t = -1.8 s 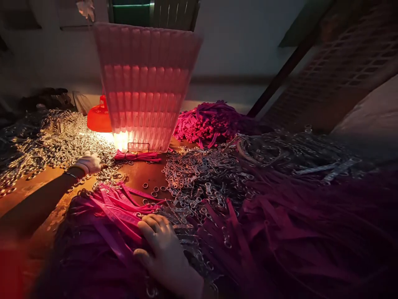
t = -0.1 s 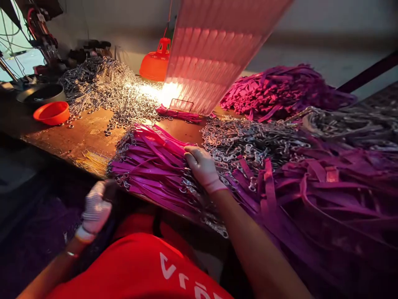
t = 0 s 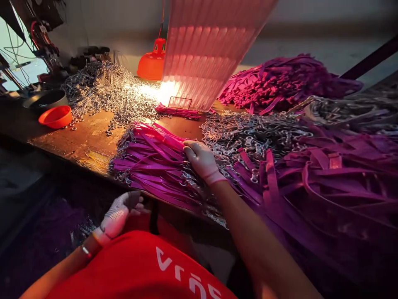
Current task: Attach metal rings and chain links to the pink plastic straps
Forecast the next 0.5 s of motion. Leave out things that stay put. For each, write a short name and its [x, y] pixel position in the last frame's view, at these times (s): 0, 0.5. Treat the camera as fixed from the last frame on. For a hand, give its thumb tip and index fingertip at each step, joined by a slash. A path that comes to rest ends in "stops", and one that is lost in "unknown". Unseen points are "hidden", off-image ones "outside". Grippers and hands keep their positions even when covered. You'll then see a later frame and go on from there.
left hand: [138, 197]/[140, 195] [148, 192]/[153, 191]

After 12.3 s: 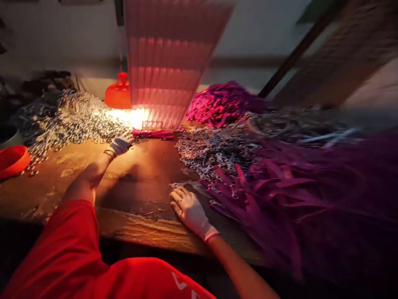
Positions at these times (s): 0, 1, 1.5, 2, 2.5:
bunch of plain pink straps: hidden hidden hidden [260, 197] [271, 196]
left hand: [137, 143]/[138, 138] [197, 193]/[202, 181] [234, 190]/[251, 185] [231, 193]/[240, 187] [212, 175]/[217, 163]
right hand: [174, 202]/[171, 194] [214, 236]/[213, 229] [252, 222]/[272, 200] [251, 223]/[263, 207] [268, 198]/[263, 192]

